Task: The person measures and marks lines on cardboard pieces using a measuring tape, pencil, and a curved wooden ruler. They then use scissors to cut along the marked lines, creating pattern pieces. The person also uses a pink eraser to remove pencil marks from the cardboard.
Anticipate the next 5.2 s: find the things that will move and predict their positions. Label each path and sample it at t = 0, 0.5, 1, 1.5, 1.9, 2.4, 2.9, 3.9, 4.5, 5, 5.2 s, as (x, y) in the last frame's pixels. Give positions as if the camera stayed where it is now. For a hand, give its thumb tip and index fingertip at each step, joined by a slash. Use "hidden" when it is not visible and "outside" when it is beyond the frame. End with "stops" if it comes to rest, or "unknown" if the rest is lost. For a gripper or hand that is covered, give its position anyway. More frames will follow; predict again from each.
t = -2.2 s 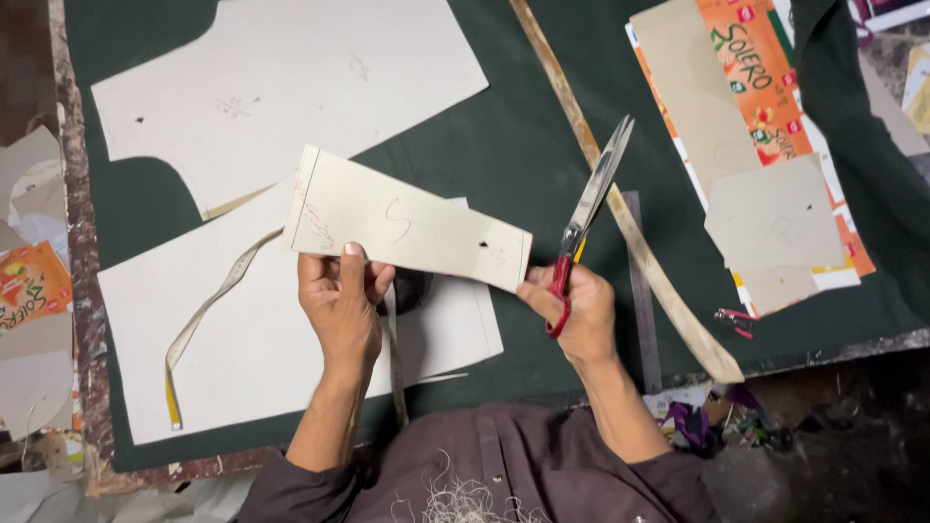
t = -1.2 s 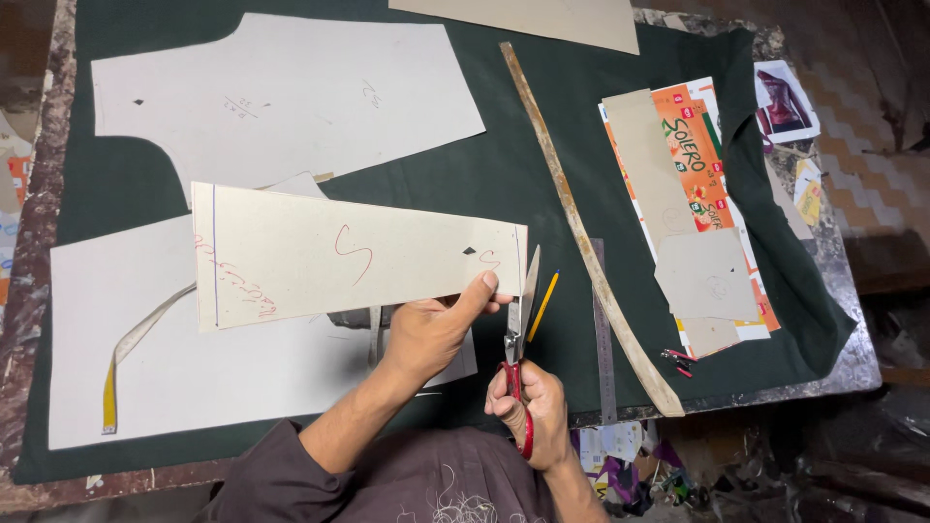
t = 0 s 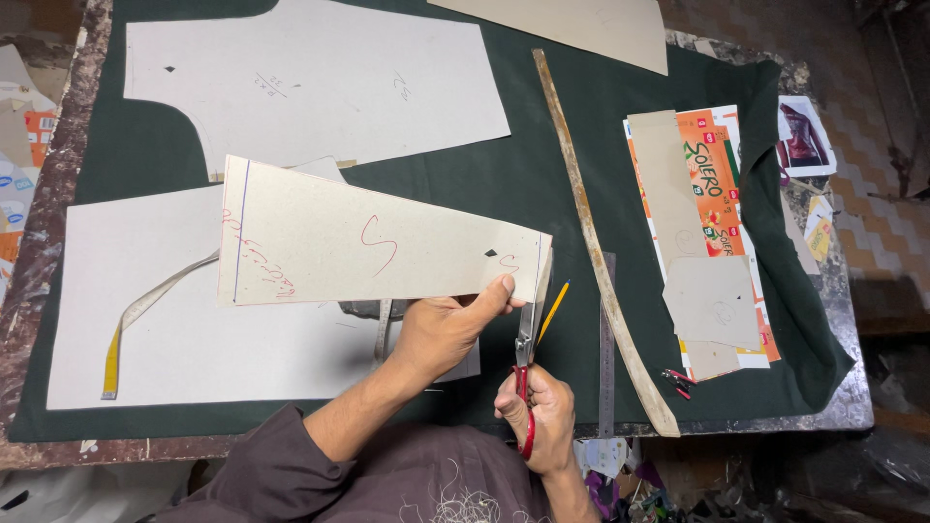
small tapered cardboard pattern piece marked S: (381, 243) (389, 244) (388, 244) (389, 225) (452, 266) (473, 290) (526, 289) (485, 296) (485, 292) (491, 289) (492, 291)
red-handled scissors: (526, 346) (532, 338) (533, 337) (654, 309) stops
left hand: (505, 285)/(519, 292) (508, 292)/(523, 293) (509, 296)/(523, 302) (461, 303)/(465, 307) (464, 343)/(458, 298) (446, 326)/(434, 312) (474, 311)/(455, 258) (464, 314)/(467, 249) (465, 313)/(469, 246) (474, 309)/(475, 245) (478, 301)/(478, 240)
right hand: (498, 395)/(506, 402) (499, 390)/(511, 397) (500, 386)/(512, 397) (619, 333)/(623, 343) (532, 331)/(528, 318) (510, 347)/(505, 339) (556, 345)/(553, 335) (501, 357)/(506, 353) (498, 354)/(506, 353) (490, 326)/(497, 324) (480, 315)/(488, 313)

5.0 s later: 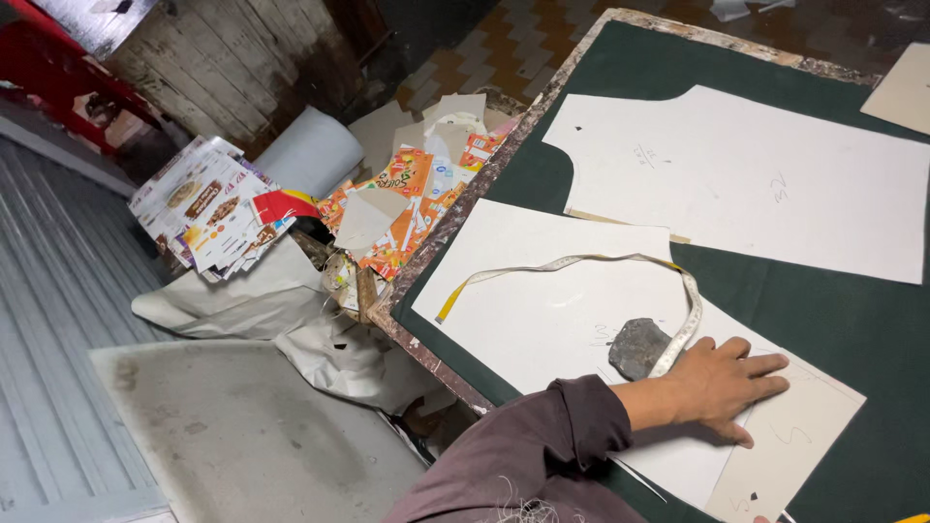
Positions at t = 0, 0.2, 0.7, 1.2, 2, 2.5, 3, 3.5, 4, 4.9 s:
white and yellow measuring tape: (596, 257) (596, 257) (596, 257) (600, 250) outside (743, 421) outside outside stops
thin white paper sliver: (642, 481) (642, 481) (642, 481) (642, 481) (642, 481) (642, 481) (642, 481) (639, 476) (622, 469) (624, 466)
left hand: (745, 447)/(787, 381) (758, 442)/(798, 378) (600, 423)/(588, 410) (600, 440)/(594, 432) (545, 455)/(544, 444) (627, 455)/(630, 460) (625, 448)/(637, 443) (605, 436)/(615, 427) (604, 437)/(614, 428) (596, 439)/(605, 424)
right hand: (753, 479)/(765, 484) (747, 458)/(759, 463) outside outside outside (607, 499)/(627, 445) outside (656, 501)/(666, 498) (621, 482)/(627, 478) (629, 468)/(634, 476)

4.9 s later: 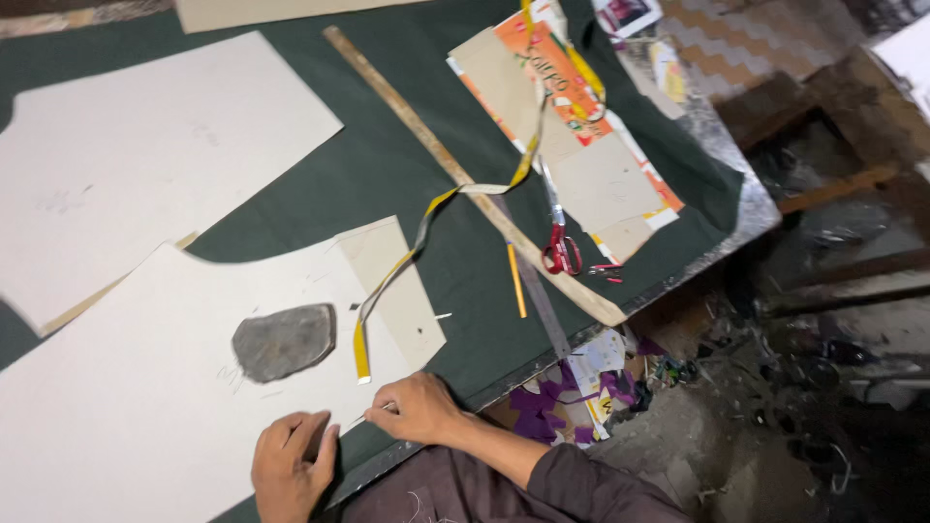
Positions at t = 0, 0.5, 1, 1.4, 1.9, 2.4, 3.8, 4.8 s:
thin white paper sliver: (363, 417) (364, 416) (365, 416) (366, 415) (374, 409) (385, 399) hidden (387, 396)
right hand: (366, 414)/(377, 411) (363, 411)/(378, 407) (365, 415)/(381, 414) (384, 403)/(395, 406) (384, 398)/(399, 399) (405, 391)/(405, 384) (451, 415)/(440, 400) (426, 395)/(413, 391)

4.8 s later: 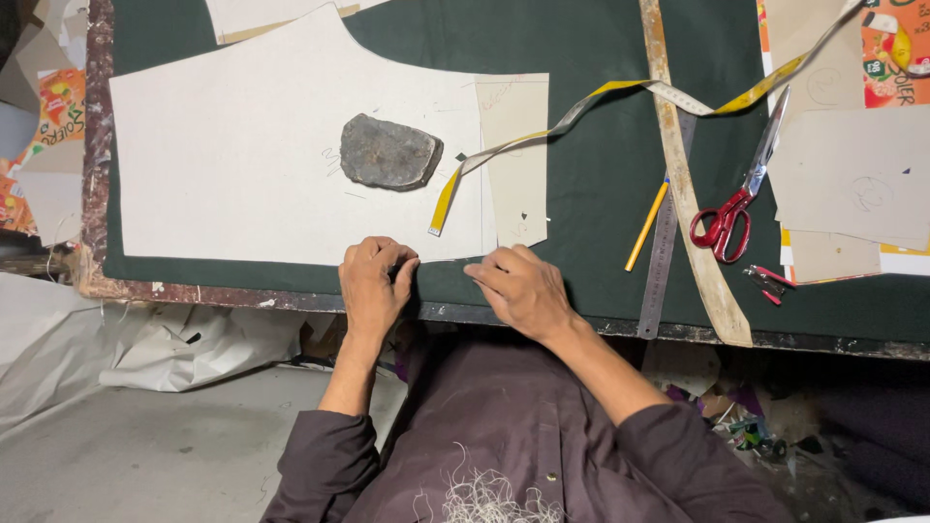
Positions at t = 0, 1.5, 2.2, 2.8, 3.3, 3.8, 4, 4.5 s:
left hand: (415, 261)/(410, 255) (380, 254)/(418, 263) (418, 235)/(459, 227) (459, 179)/(496, 140) (443, 234)/(478, 197) (422, 324)/(471, 311) (422, 322)/(472, 313) (426, 322)/(464, 298)
right hand: (479, 281)/(468, 269) (445, 390)/(455, 384) (400, 380)/(417, 370) (476, 294)/(499, 261) (401, 448)/(407, 446) (310, 482)/(309, 489) (360, 456)/(362, 459) (746, 320)/(796, 295)

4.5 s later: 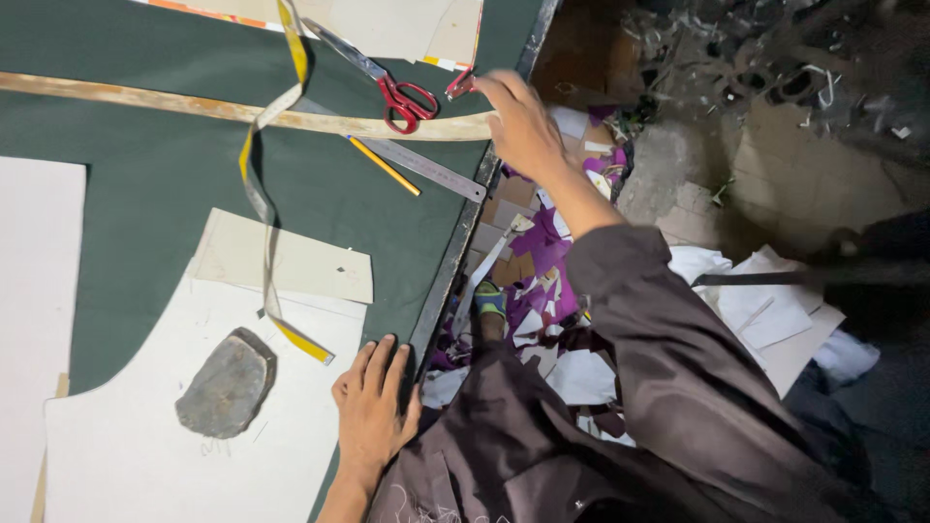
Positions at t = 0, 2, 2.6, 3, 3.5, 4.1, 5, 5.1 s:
small pink stapler: (462, 84) hidden hidden hidden (566, 404) hidden hidden (421, 328)
cardboard scrap with printed back: hidden (549, 119) (594, 154) (626, 163) (542, 306) (415, 351) (379, 363) (374, 366)
right hand: (484, 115)/(468, 72) (549, 131)/(559, 139) (595, 159)/(590, 158) (652, 190)/(646, 196) (546, 357)/(536, 355) (425, 389)/(426, 378) (413, 340)/(426, 330) (412, 324)/(417, 295)

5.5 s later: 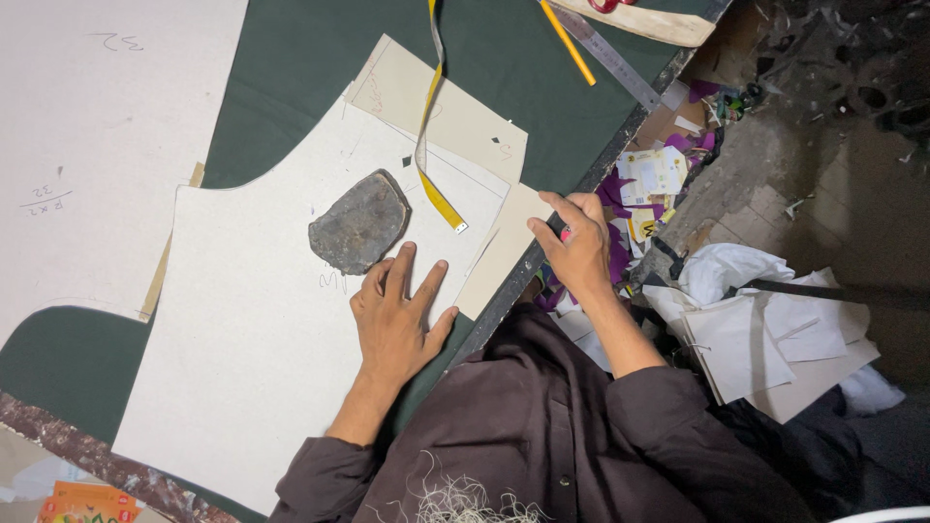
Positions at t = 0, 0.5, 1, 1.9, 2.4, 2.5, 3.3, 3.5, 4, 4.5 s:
small pink stapler: (564, 234) (537, 248) (510, 263) (511, 276) (604, 275) (595, 268) (518, 131) (527, 155) (507, 173) (495, 180)
thin white paper sliver: hidden hidden (472, 268) (503, 260) hidden hidden hidden hidden hidden hidden
left hand: (453, 312)/(441, 266) (449, 300)/(443, 265) (454, 294)/(445, 264) (458, 294)/(449, 263) (479, 311)/(449, 261) (485, 320)/(450, 262) (491, 304)/(464, 246) (500, 293)/(461, 237) (518, 253)/(469, 227) (503, 250)/(470, 227)
right hand: (532, 225)/(542, 197) (528, 229)/(539, 208) (477, 258)/(481, 255) (487, 276)/(488, 274) (603, 278)/(610, 248) (588, 279)/(591, 245) (517, 137)/(518, 121) (530, 157)/(527, 136) (512, 179)/(496, 169) (485, 171)/(463, 150)

